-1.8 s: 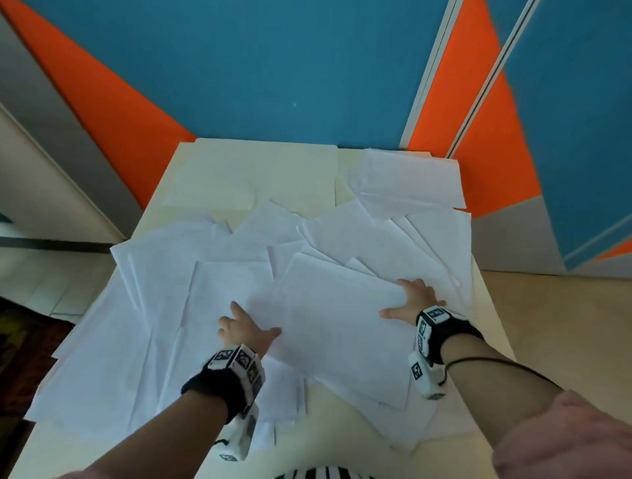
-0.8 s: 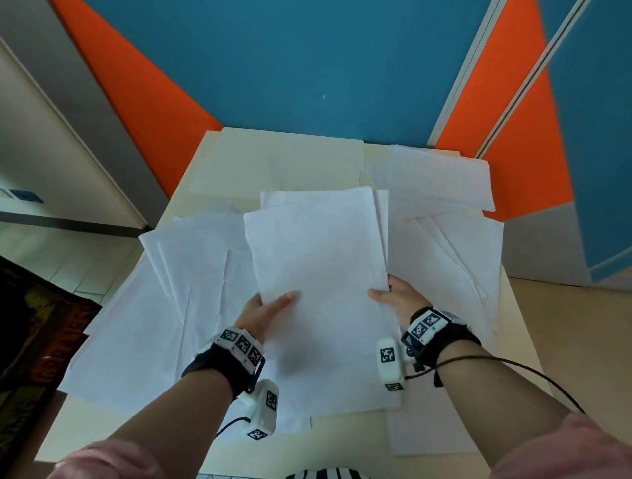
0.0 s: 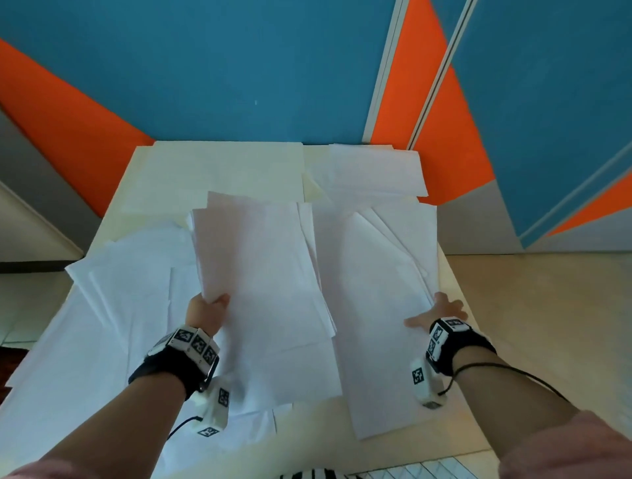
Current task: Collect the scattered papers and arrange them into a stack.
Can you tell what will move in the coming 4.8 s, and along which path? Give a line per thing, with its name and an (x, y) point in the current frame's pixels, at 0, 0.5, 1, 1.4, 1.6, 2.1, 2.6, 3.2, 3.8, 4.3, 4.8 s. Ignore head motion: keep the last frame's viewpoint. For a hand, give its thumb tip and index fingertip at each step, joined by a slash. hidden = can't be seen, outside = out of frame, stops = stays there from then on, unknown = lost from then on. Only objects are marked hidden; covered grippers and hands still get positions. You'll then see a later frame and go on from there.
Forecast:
stack of white papers: (267, 296) (252, 299) (268, 315) (311, 306) (287, 296) (226, 287) (211, 290) (288, 273) (265, 268) (223, 267) (188, 272)
white paper sheets: (380, 331) (374, 323) (346, 291) hidden hidden hidden hidden hidden hidden hidden hidden
white paper sheets: (375, 232) (375, 232) (375, 232) (375, 232) (375, 232) (335, 216) (333, 182) (313, 186) hidden hidden hidden
white paper sheets: (415, 232) (415, 232) (415, 232) (415, 232) (415, 232) (415, 232) (415, 232) (415, 232) (415, 232) (363, 272) (322, 298)
left hand: (226, 296)/(216, 301) (210, 306)/(197, 311) (260, 295)/(250, 299) (279, 298)/(265, 301) (254, 292)/(235, 297) (190, 290)/(179, 299) (176, 293)/(165, 302) (234, 271)/(232, 276) (228, 280)/(219, 282) (194, 281)/(184, 287) (162, 288)/(156, 289)
right hand: (406, 324)/(437, 301) (403, 300)/(403, 294) (377, 267)/(375, 260) (347, 267)/(343, 263) (365, 251)/(364, 247) (364, 256)/(389, 236) (376, 245)/(374, 239) (351, 249)/(346, 240) (368, 258)/(371, 253) (397, 278)/(409, 274) (355, 301)/(367, 289)

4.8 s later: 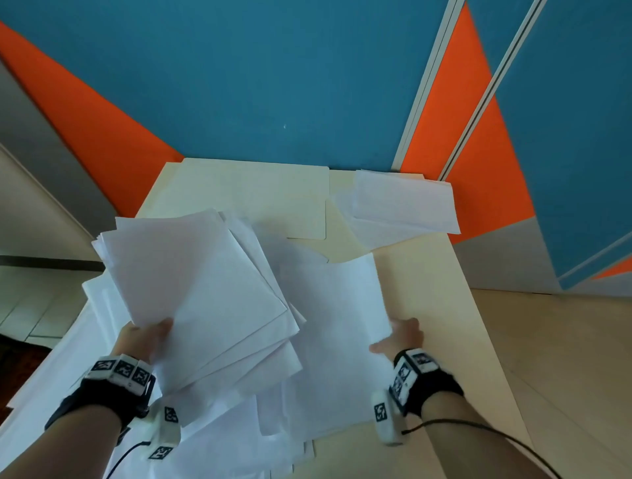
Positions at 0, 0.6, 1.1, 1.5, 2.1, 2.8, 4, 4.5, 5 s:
stack of white papers: (197, 301) (198, 313) (187, 329) (214, 303) (290, 293) (270, 259) (260, 262) (241, 272) (300, 313)
white paper sheets: (336, 336) (314, 331) (353, 274) (388, 246) hidden hidden hidden hidden hidden
thin white paper sheets: (400, 205) (400, 205) (400, 205) (400, 205) (400, 205) (394, 195) (349, 204) (334, 216) (309, 308)
left hand: (170, 318)/(164, 318) (162, 331)/(151, 334) (150, 352)/(139, 357) (170, 321)/(161, 322) (249, 249)/(267, 273) (234, 266)/(235, 261) (230, 267)/(229, 261) (233, 276)/(229, 272) (226, 259)/(260, 279)
right hand: (372, 348)/(386, 335) (360, 352)/(359, 347) (392, 296)/(393, 286) (419, 267)/(423, 259) (332, 292)/(333, 278) (367, 232)/(379, 215) (376, 229)/(374, 224) (370, 203)/(367, 196) (342, 305)/(333, 279)

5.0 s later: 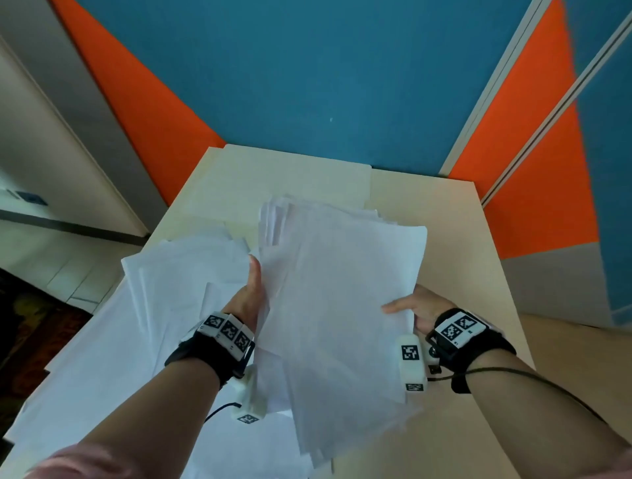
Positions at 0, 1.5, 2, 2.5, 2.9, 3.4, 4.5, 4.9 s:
stack of white papers: (331, 321) (390, 339) (402, 334) (381, 338) (379, 349) hidden (401, 327) (388, 324)
white paper sheets: (247, 444) (265, 375) (268, 380) (244, 390) (247, 403) (235, 320) hidden hidden
white paper sheets: (183, 277) (183, 277) (183, 277) (183, 277) (183, 277) (183, 277) (183, 277) (246, 279)
left hand: (261, 255)/(292, 278) (234, 350)/(228, 348) (232, 365)/(206, 360) (213, 375)/(172, 367) (217, 365)/(204, 366) (184, 289)/(167, 290) (289, 271)/(271, 271) (274, 295)/(238, 276)
right hand: (378, 320)/(368, 288) (415, 333)/(413, 314) (438, 333)/(426, 310) (421, 338)/(406, 305) (397, 331)/(398, 313) unknown

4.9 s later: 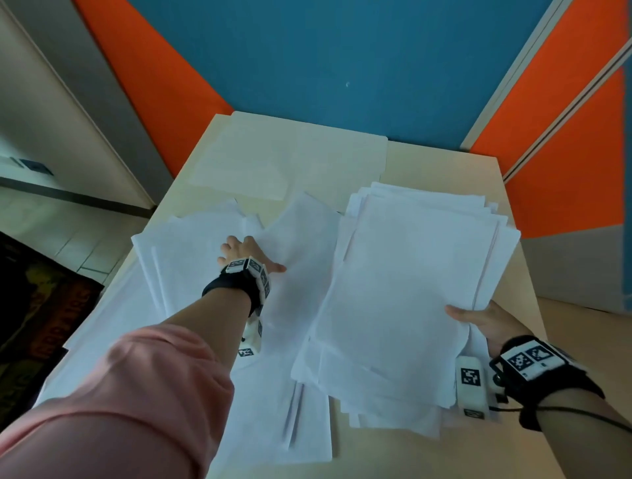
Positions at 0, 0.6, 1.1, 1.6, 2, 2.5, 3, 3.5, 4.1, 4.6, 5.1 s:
stack of white papers: (405, 301) (383, 301) (366, 306) (370, 312) (369, 313) (403, 318) (389, 331) (389, 350) (432, 338) (452, 336) (459, 328)
white paper sheets: (257, 252) (236, 269) (226, 283) (231, 287) (236, 297) (218, 220) (387, 400) hidden hidden hidden hidden
white paper sheets: (276, 420) (276, 420) (276, 420) (276, 420) (276, 420) (276, 420) (276, 420) (276, 420) (283, 356) (281, 321) (349, 304)
left hand: (286, 268)/(249, 249) (228, 295)/(213, 299) (216, 298)/(206, 299) (199, 303)/(153, 301) (207, 297)/(205, 302) (159, 230)/(151, 230) (328, 343)/(319, 317) (350, 338)/(334, 317) (266, 362)/(228, 340) (235, 309)/(228, 317) (297, 297)/(293, 291)
right hand: (452, 315)/(439, 294) (429, 311)/(418, 287) (413, 316)/(399, 286) (418, 323)/(403, 292) (400, 308)/(399, 288) (450, 329)/(430, 295) (430, 320)/(420, 311) (429, 347)/(425, 330) (491, 368)/(461, 313) (513, 364)/(484, 318) (470, 333)/(464, 312)

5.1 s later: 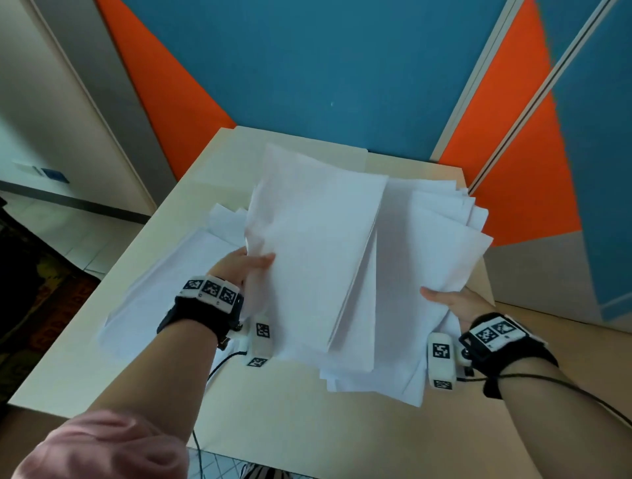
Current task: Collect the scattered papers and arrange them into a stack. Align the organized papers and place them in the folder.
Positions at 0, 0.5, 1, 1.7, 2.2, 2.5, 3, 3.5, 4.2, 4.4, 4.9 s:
stack of white papers: (410, 286) (370, 291) (366, 279) (331, 267) (341, 276) (316, 269) (297, 283) (326, 157) (324, 210) (323, 214) (317, 225)
white paper sheets: (316, 257) (360, 285) hidden hidden hidden hidden hidden hidden hidden hidden hidden
white paper sheets: (163, 291) (163, 291) (163, 291) (195, 278) (178, 227) (247, 267) hidden hidden hidden hidden hidden
left hand: (277, 257)/(275, 257) (318, 289)/(308, 280) (301, 266)/(294, 266) (196, 272)/(182, 273) (178, 231)/(172, 238) (241, 256)/(242, 255) (263, 271)/(263, 262) (274, 210)/(272, 186) (276, 212)/(278, 207) (271, 214)/(276, 196) (272, 221)/(278, 209)
right hand: (415, 286)/(416, 277) (452, 243)/(425, 258) (392, 277)/(398, 266) (356, 267)/(371, 255) (353, 270)/(377, 265) (336, 262)/(352, 262) (327, 265)/(341, 269) (358, 209)/(374, 190) (350, 250)/(357, 232) (358, 266)/(365, 241) (362, 270)/(369, 246)

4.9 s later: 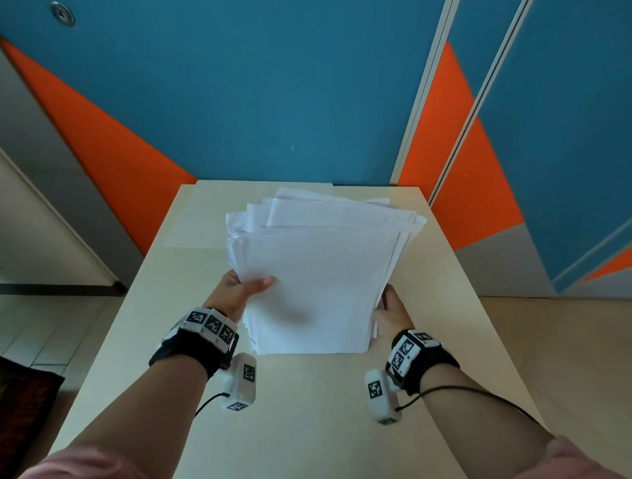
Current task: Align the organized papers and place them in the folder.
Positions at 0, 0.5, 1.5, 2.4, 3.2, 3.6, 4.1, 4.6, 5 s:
stack of white papers: (316, 277) (323, 231) (318, 269) (317, 279) (309, 272) (313, 272) (316, 260) (319, 266) (290, 235)
left hand: (276, 285)/(277, 269) (272, 245)/(276, 236) (272, 240)/(263, 217) (235, 205)/(244, 209) (248, 213)/(250, 224) (250, 201)/(261, 209) (278, 252)/(275, 239) (291, 286)/(281, 267) (262, 261)/(258, 257)
right hand: (366, 310)/(367, 284) (358, 274)/(366, 252) (355, 274)/(365, 244) (353, 281)/(359, 265) (374, 202)/(374, 225) (385, 206)/(385, 209) (354, 261)/(361, 245) (342, 290)/(354, 276) (348, 275)/(355, 277)

